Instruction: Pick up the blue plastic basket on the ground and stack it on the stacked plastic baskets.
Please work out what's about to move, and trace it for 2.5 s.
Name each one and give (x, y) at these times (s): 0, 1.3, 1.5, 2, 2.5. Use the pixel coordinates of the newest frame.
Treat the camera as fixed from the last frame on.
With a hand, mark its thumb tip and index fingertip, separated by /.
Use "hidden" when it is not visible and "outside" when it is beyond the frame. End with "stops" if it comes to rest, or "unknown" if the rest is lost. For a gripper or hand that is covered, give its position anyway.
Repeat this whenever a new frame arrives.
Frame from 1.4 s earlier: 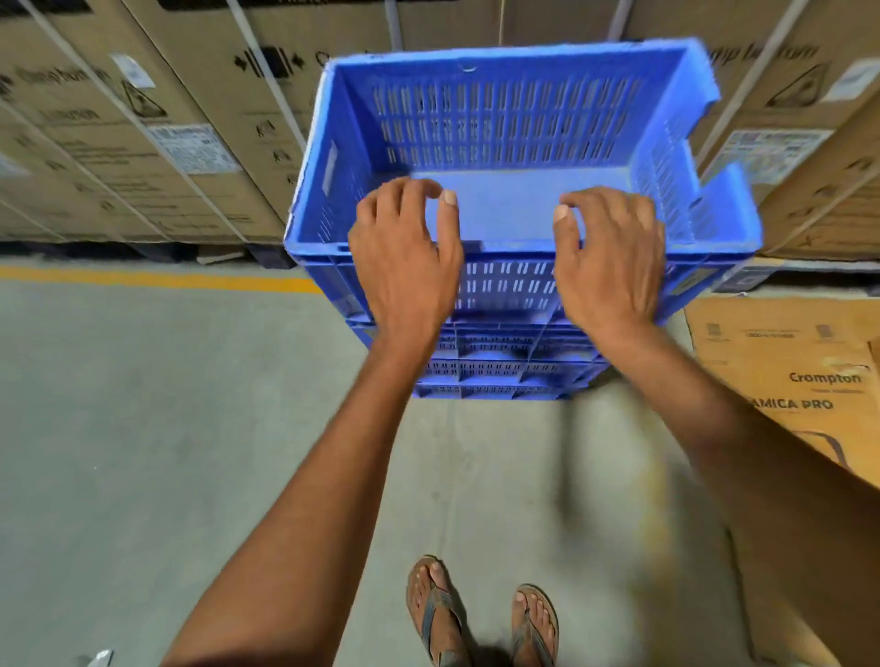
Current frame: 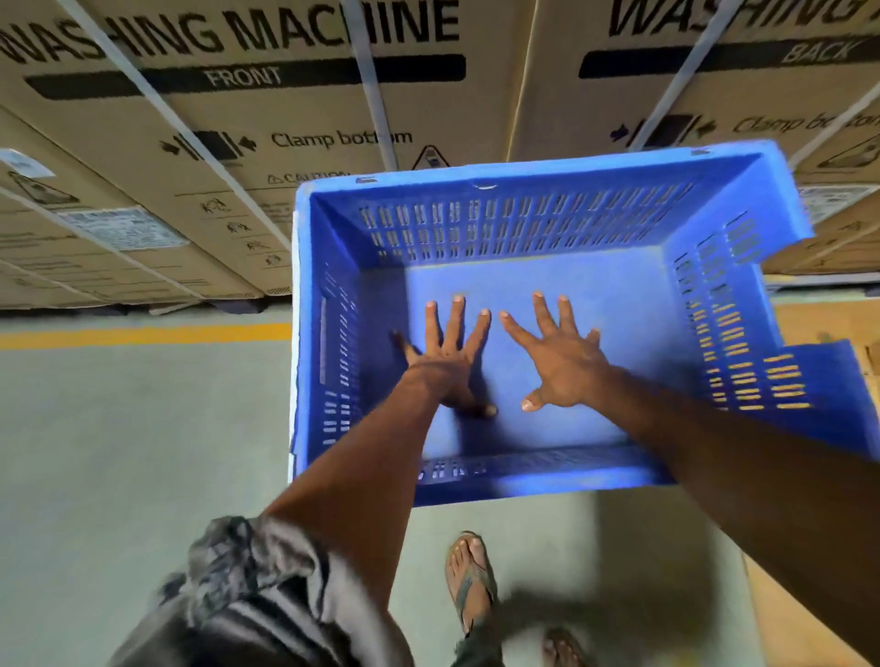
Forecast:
blue plastic basket: (543, 330) (568, 345) (573, 357) (575, 381) (569, 387)
left hand: (495, 419)/(482, 314) (373, 451)/(348, 386) (364, 453)/(345, 393) (450, 504)/(434, 438) (465, 518)/(448, 447)
right hand: (524, 410)/(507, 314) (635, 446)/(624, 453) (636, 453)/(631, 459) (613, 468)/(613, 436) (601, 487)/(590, 435)

